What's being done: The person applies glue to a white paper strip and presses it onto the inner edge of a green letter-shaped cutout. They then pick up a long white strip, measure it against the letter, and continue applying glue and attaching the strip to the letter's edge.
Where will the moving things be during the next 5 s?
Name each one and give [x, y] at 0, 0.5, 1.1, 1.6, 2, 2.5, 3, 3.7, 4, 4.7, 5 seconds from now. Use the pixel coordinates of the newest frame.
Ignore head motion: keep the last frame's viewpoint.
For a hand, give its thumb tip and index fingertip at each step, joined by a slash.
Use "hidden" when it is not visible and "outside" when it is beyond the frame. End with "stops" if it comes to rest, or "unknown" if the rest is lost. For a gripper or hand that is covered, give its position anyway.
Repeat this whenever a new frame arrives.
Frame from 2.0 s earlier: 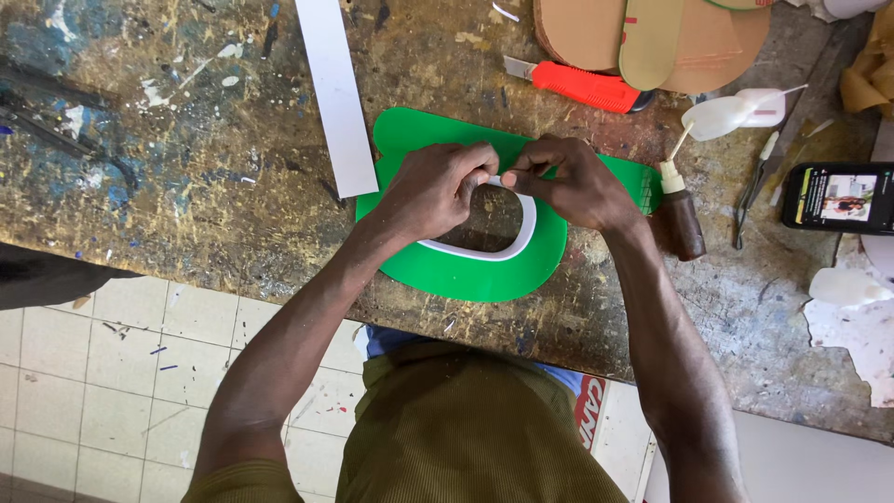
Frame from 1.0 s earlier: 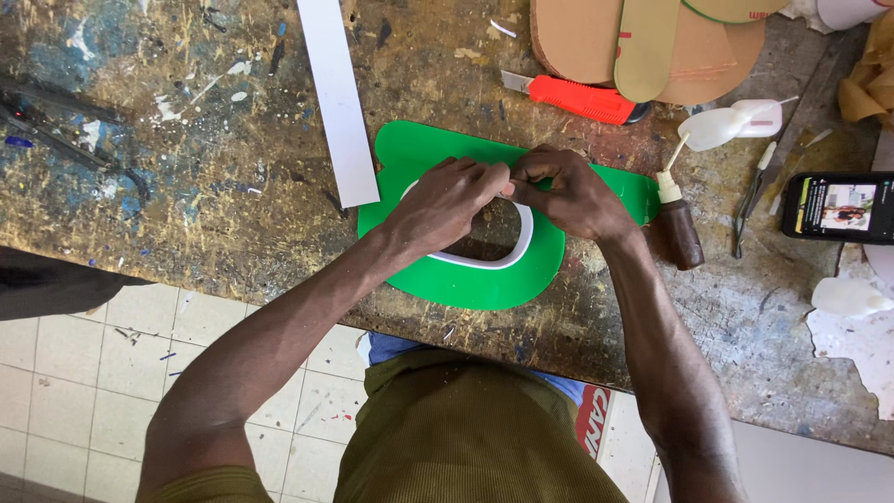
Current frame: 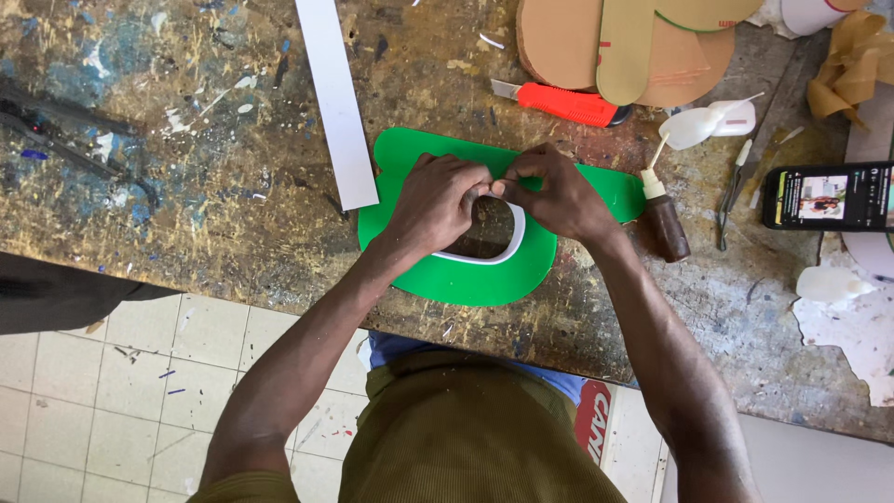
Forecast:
green letter-shaped cutout: [535, 240] [533, 193] [533, 186] [500, 170] [499, 154] [500, 154] [498, 148] [509, 154] [515, 159] [522, 169] [519, 173]
white oval loop of strip: [472, 225] [474, 223] [471, 226] [474, 214] [476, 196] [478, 194] [480, 186] [481, 192] [480, 206] [475, 220] [466, 223]
white squeeze glue bottle: [693, 126] [697, 123] [580, 133] [559, 161] [562, 151] [552, 151] [542, 153] [560, 157] [571, 162] [579, 139] [583, 137]
left hand: [480, 189]/[479, 198] [467, 190]/[481, 195] [471, 204]/[486, 196] [475, 202]/[490, 199] [470, 182]/[487, 184] [477, 180]/[488, 185] [482, 174]/[492, 182] [485, 176]/[489, 185] [483, 181]/[485, 187] stops
right hand: [503, 195]/[506, 193] [666, 134]/[773, 86] [555, 133]/[580, 114] [542, 152]/[555, 149] [550, 137]/[555, 146] [541, 140]/[545, 142] [530, 144]/[532, 141] [547, 147]/[550, 145] [570, 154]/[570, 157] [588, 124]/[578, 129] [592, 126]/[583, 124]

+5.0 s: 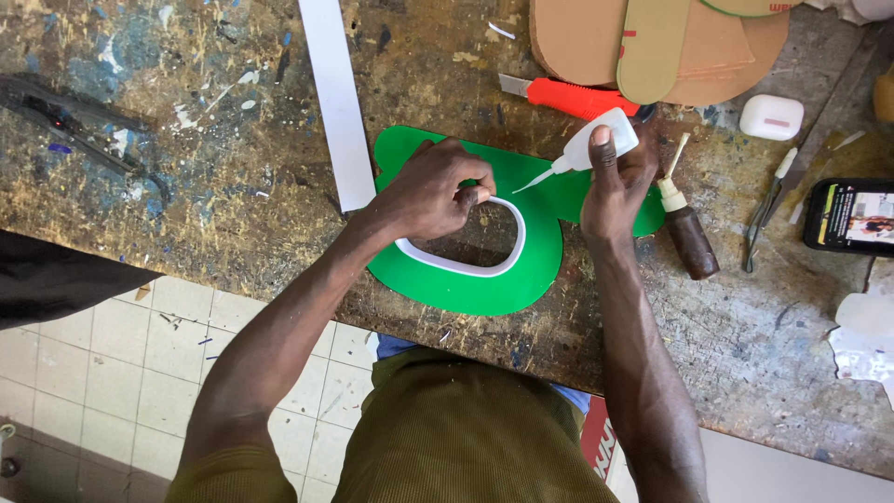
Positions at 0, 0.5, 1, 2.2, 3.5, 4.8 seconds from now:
green letter-shaped cutout: [520, 182] [522, 191] [530, 195] [540, 204] [532, 208] [501, 180]
white squeeze glue bottle: [595, 142] [609, 174] [528, 256] [491, 264] [480, 259] [583, 140]
left hand: [490, 191]/[480, 201] [495, 195]/[495, 197] [490, 188]/[499, 199] [500, 180]/[490, 186] [486, 175]/[483, 179] [474, 191]/[499, 170]
right hand: [603, 131]/[595, 128] [616, 173]/[624, 157] [496, 263]/[533, 244] [453, 258]/[487, 267] [450, 258]/[476, 260] [493, 203]/[488, 197]

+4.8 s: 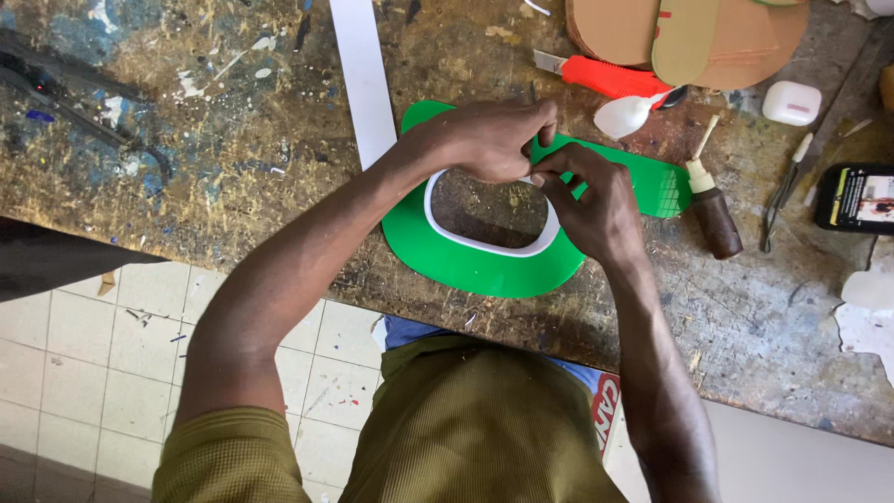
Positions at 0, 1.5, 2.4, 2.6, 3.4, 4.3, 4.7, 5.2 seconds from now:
green letter-shaped cutout: [545, 154] [524, 150] [525, 149] [523, 147] [518, 148] [527, 149] [521, 156] [521, 156]
left hand: [517, 165]/[541, 143] [492, 170]/[491, 178] [472, 186]/[488, 178] [489, 168]/[483, 178] [464, 186]/[481, 178] [479, 181]/[496, 167] [496, 148]/[467, 152] [513, 115]/[496, 33]
right hand: [535, 177]/[532, 171] [533, 170]/[520, 168] [543, 180]/[514, 172] [549, 189]/[517, 169] [521, 174]/[509, 173] [515, 178]/[511, 181] [519, 185]/[509, 176] [543, 171]/[535, 150]

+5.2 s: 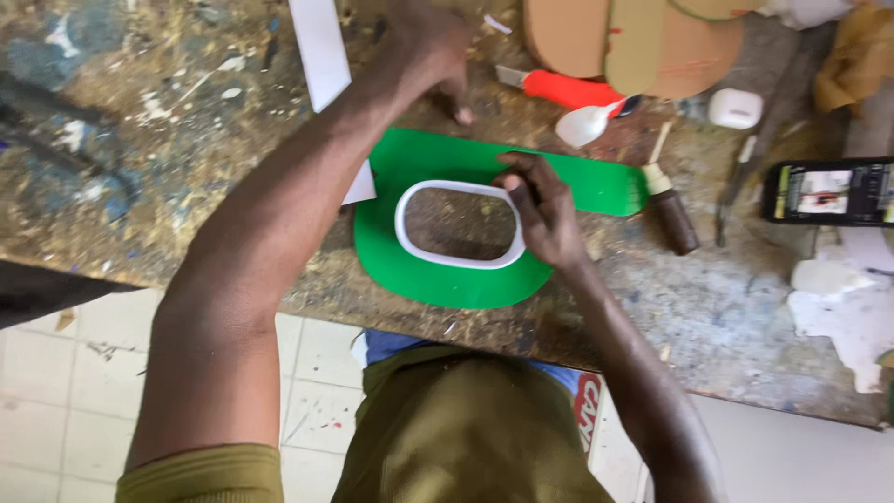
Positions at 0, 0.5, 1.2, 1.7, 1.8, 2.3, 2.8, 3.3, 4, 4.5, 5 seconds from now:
green letter-shaped cutout: [489, 163] [492, 155] [493, 156] [489, 158] [493, 160] [519, 133] [501, 121] [501, 122] [492, 133] [488, 139] [493, 146]
white oval loop of strip: [460, 224] [464, 216] [465, 222] [462, 222] [464, 224] [477, 203] [476, 198] [477, 198] [473, 204] [470, 209] [469, 212]
right hand: [511, 177]/[503, 157] [516, 175]/[508, 155] [496, 187]/[484, 181] [501, 191]/[483, 184] [501, 192]/[482, 184] [509, 171]/[494, 161] [509, 166]/[493, 149] [507, 166]/[489, 148] [503, 165]/[486, 156] [505, 169]/[495, 161] [507, 165]/[501, 153]

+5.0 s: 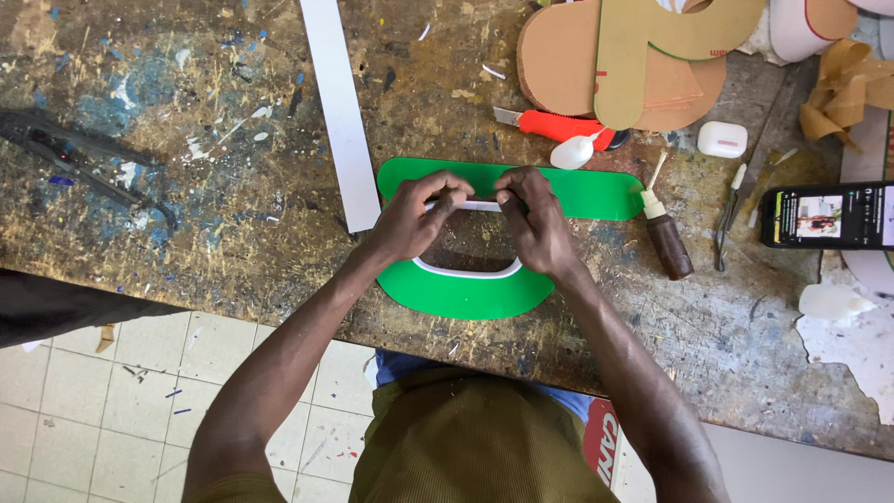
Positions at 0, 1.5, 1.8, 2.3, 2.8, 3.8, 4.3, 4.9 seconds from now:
green letter-shaped cutout: [486, 180] [496, 183] [513, 187] [525, 185] [526, 178] [513, 176] stops
white squeeze glue bottle: [574, 151] [574, 151] [574, 151] [658, 141] [758, 93] [772, 90] stops
brown bottle with cream nozzle: [666, 239] [666, 239] [666, 239] [666, 239] [666, 239] [683, 155] [701, 136] [701, 136]
left hand: [464, 196]/[473, 195] [465, 198]/[470, 166] [467, 197]/[478, 184] [469, 193]/[482, 186] [468, 188]/[469, 183] [448, 187]/[426, 152] [495, 205]/[470, 163] [516, 228]/[516, 214]
right hand: [503, 197]/[498, 187] [522, 190]/[522, 179] [579, 167]/[619, 152] [636, 157]/[666, 135] [735, 102]/[773, 99] [664, 167]/[686, 141] [518, 204]/[511, 194] [528, 226]/[522, 227]

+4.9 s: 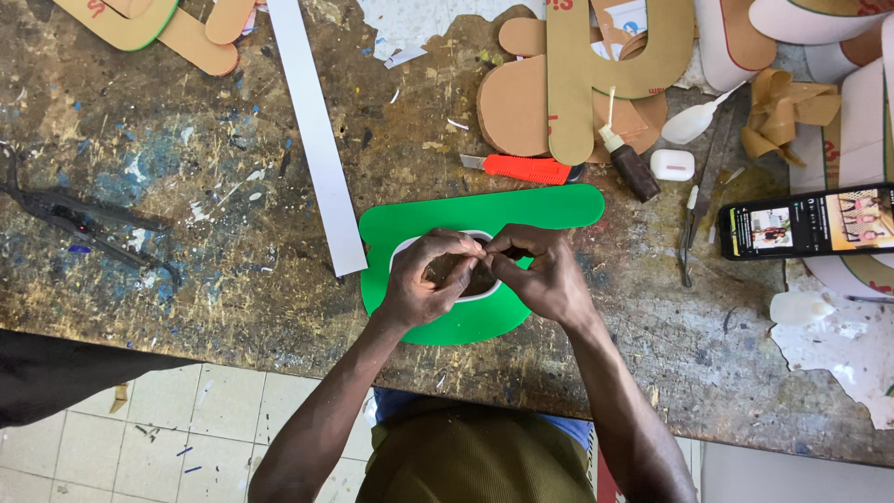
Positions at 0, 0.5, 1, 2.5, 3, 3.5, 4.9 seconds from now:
left hand: [475, 260]/[471, 248] [478, 259]/[458, 229] [475, 260]/[454, 229] [491, 254]/[496, 258] [483, 259]/[484, 260] [487, 268]/[468, 256] [352, 228]/[323, 190]
right hand: [489, 258]/[483, 259] [491, 261]/[489, 264] [492, 262]/[487, 265] [505, 253]/[498, 255] [500, 257]/[493, 259] [505, 267]/[494, 265] [500, 253]/[493, 221]

